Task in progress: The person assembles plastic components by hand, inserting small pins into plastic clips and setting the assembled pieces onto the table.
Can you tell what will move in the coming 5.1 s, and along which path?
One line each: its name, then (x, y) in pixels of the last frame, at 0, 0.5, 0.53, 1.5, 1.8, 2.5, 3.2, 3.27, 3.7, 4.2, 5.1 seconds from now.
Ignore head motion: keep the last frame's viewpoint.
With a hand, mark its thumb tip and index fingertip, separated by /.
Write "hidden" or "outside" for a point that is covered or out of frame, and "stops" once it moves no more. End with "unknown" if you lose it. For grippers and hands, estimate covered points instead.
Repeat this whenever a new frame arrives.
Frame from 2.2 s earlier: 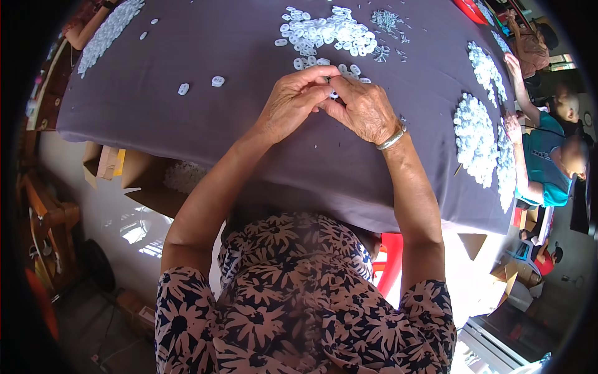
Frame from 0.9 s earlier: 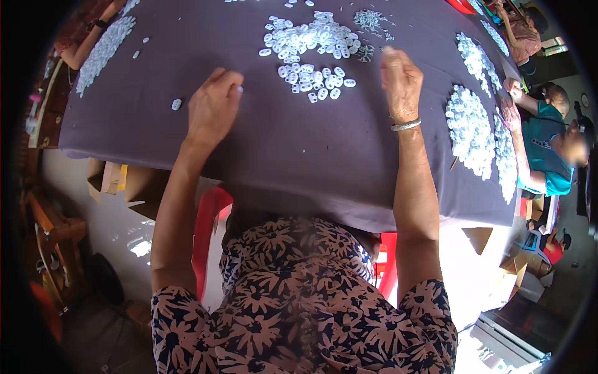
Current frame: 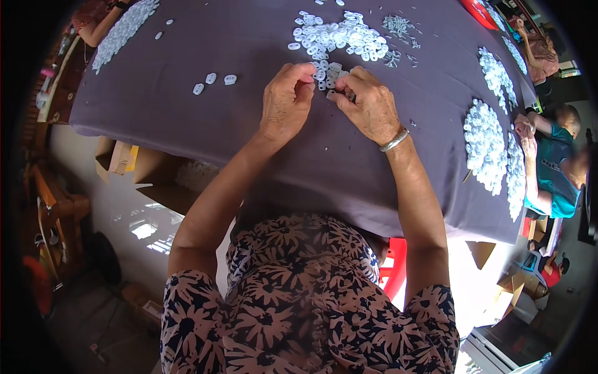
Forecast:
white oval plastic clip: (333, 93) (335, 84) (334, 82) (335, 91) (335, 86) (335, 89) (320, 95) (320, 96) (323, 92) (324, 94) (325, 97)
small grey metal pin: hidden hidden hidden (414, 122) (414, 122) (414, 122) (414, 122) (414, 122) (414, 122) (413, 124) (395, 95)
left hand: (311, 85)/(316, 71) (330, 88)/(330, 70) (332, 90)/(332, 71) (331, 91)/(333, 72) (330, 89)/(333, 81) (331, 93)/(332, 86) (318, 96)/(316, 79) (317, 98)/(316, 86) (320, 96)/(317, 74) (321, 97)/(319, 76) (318, 97)/(325, 89)
right hand: (339, 95)/(343, 90) (342, 91)/(344, 89) (344, 91)/(346, 89) (341, 98)/(338, 78) (343, 89)/(343, 78) (340, 92)/(338, 91) (358, 79)/(359, 75) (387, 66)/(387, 63) (422, 113)/(423, 110) (411, 125)/(415, 122) (397, 95)/(394, 93)

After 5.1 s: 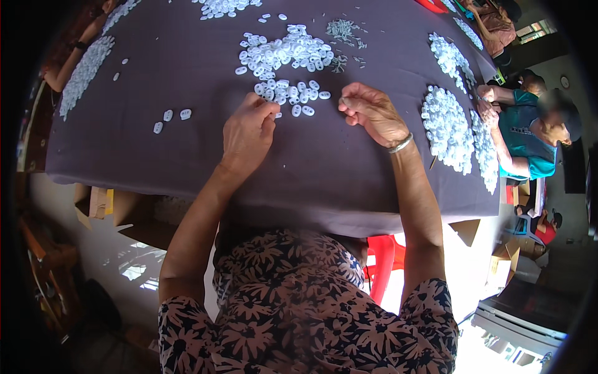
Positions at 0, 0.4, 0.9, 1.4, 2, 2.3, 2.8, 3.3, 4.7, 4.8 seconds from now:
white oval plastic clip: (278, 115) (310, 96) (313, 92) (310, 91) (311, 92) (311, 94) (313, 92) (312, 93) (314, 99) (315, 100)
small grey metal pin: (341, 101) (314, 94) (314, 92) (313, 90) hidden hidden hidden hidden hidden hidden
left hand: (271, 116)/(276, 107) (305, 100)/(307, 81) (312, 94)/(316, 78) (308, 90)/(310, 70) (309, 90)/(309, 72) (308, 91)/(307, 74) (309, 92)/(311, 76) (307, 93)/(305, 77) (310, 101)/(307, 77) (311, 102)/(309, 78)
right hand: (347, 100)/(344, 97) (319, 97)/(319, 91) (319, 98)/(317, 89) (315, 96)/(314, 85) (316, 95)/(310, 95) (316, 96)/(312, 96) (320, 96)/(317, 95) (319, 95)/(317, 94) (319, 93)/(317, 102) (319, 93)/(317, 103)

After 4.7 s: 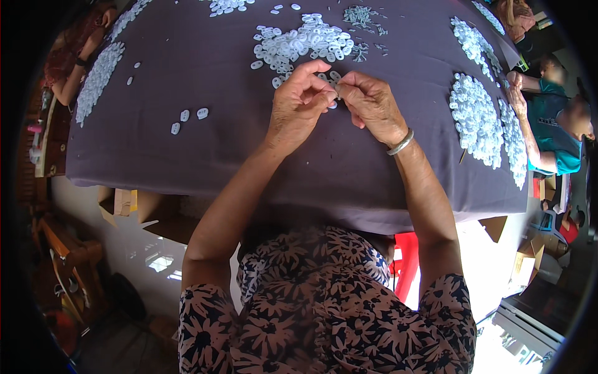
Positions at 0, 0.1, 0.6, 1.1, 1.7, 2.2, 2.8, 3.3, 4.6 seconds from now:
white oval plastic clip: (336, 92) (337, 93) (333, 90) (332, 90) (338, 88) (333, 89) (329, 89) (332, 100) (295, 105)
left hand: (332, 94)/(328, 69) (333, 95)/(329, 69) (328, 89)/(328, 71) (327, 86)/(330, 78) (335, 91)/(329, 68) (334, 92)/(326, 64) (328, 88)/(320, 69) (331, 99)/(333, 76) (263, 96)/(269, 107)
right hand: (341, 85)/(340, 94) (341, 85)/(340, 96) (344, 87)/(337, 80) (339, 92)/(336, 90) (345, 81)/(337, 84) (340, 84)/(333, 87) (341, 86)/(341, 85) (336, 96)/(336, 94) (305, 105)/(307, 101)

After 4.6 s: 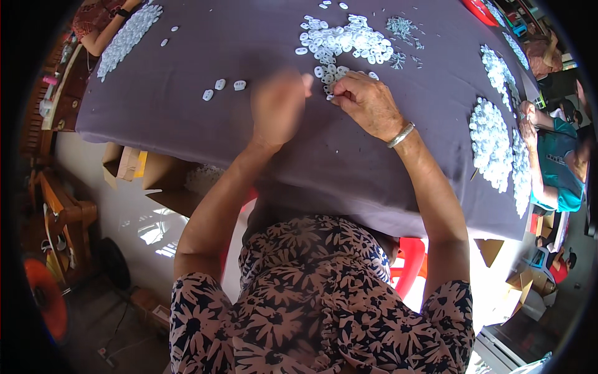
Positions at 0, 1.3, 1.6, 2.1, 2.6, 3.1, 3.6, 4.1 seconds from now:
white oval plastic clip: (331, 96) (353, 107) (347, 95) (356, 108) (357, 105) (353, 105) (352, 102) (347, 100)
small grey metal pin: (367, 125) (367, 125) (360, 126) (361, 97) (356, 98) (355, 99) (354, 98) hidden
left hand: (306, 80)/(308, 92) (348, 105)/(349, 82) (340, 95)/(339, 74) (352, 108)/(354, 84) (351, 106)/(351, 82) (348, 104)/(344, 78) (348, 101)/(341, 85) (343, 102)/(341, 87)
right hand: (340, 98)/(342, 94) (373, 125)/(378, 120) (367, 123)/(373, 118) (363, 93)/(359, 93) (361, 96)/(356, 95) (357, 97)/(354, 99) (357, 95)/(353, 97) (404, 78)/(399, 79)

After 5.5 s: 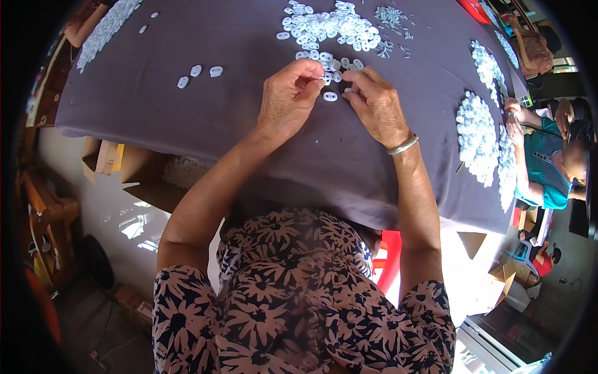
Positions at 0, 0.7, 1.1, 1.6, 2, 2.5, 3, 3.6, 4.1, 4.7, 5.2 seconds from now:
white oval plastic clip: (325, 80) (329, 86) (340, 96) (340, 96) (336, 94) (338, 93) (339, 96) (340, 107) (337, 111) (261, 79) (206, 63)
white oval clip half: (349, 90) (350, 92) (345, 80) (339, 86) (336, 86) (338, 89) (338, 94) (340, 106) (337, 110) (261, 78) (206, 63)
left hand: (321, 82)/(323, 74) (324, 85)/(324, 71) (333, 95)/(335, 72) (333, 95)/(336, 73) (329, 93)/(331, 69) (331, 95)/(333, 72) (338, 96)/(341, 83) (336, 103)/(346, 89) (331, 109)/(351, 98) (218, 52)/(218, 43) (305, 77)/(309, 67)
right hand: (348, 93)/(345, 81) (354, 92)/(353, 83) (351, 80)/(349, 76) (347, 86)/(344, 80) (342, 89)/(340, 82) (336, 102)/(341, 83) (335, 105)/(338, 86) (325, 114)/(341, 101) (321, 125)/(338, 107) (357, 84)/(361, 76) (360, 98)/(365, 91)

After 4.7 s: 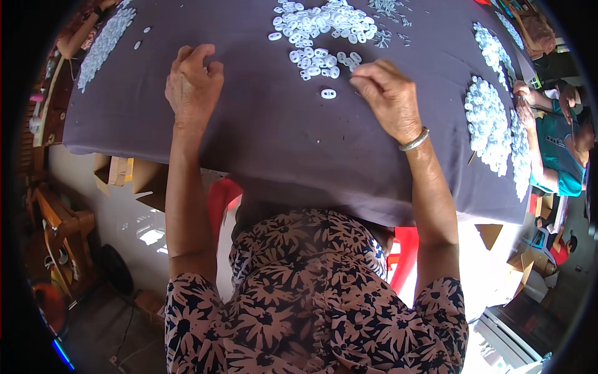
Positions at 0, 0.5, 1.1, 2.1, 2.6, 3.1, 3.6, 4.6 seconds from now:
white oval plastic clip: (256, 83) (201, 72) stops
white oval clip half: (256, 83) (201, 72) stops
white oval plastic clip: (355, 67) (355, 67) (355, 67) (347, 67) (340, 83) (340, 97) (332, 87) (333, 93)
left hand: (212, 60)/(212, 51) (302, 76)/(304, 66) (299, 67)/(301, 71) (303, 70)/(301, 68) (330, 88)/(337, 69) (331, 99)/(340, 89) (327, 90)/(328, 82) (331, 94)/(327, 71)
right hand: (357, 78)/(360, 70) (362, 92)/(367, 85) (386, 65)/(389, 65) (350, 65)/(351, 60) (347, 77)/(342, 78) (341, 90)/(339, 97) (337, 88)/(334, 87) (351, 82)/(346, 80)

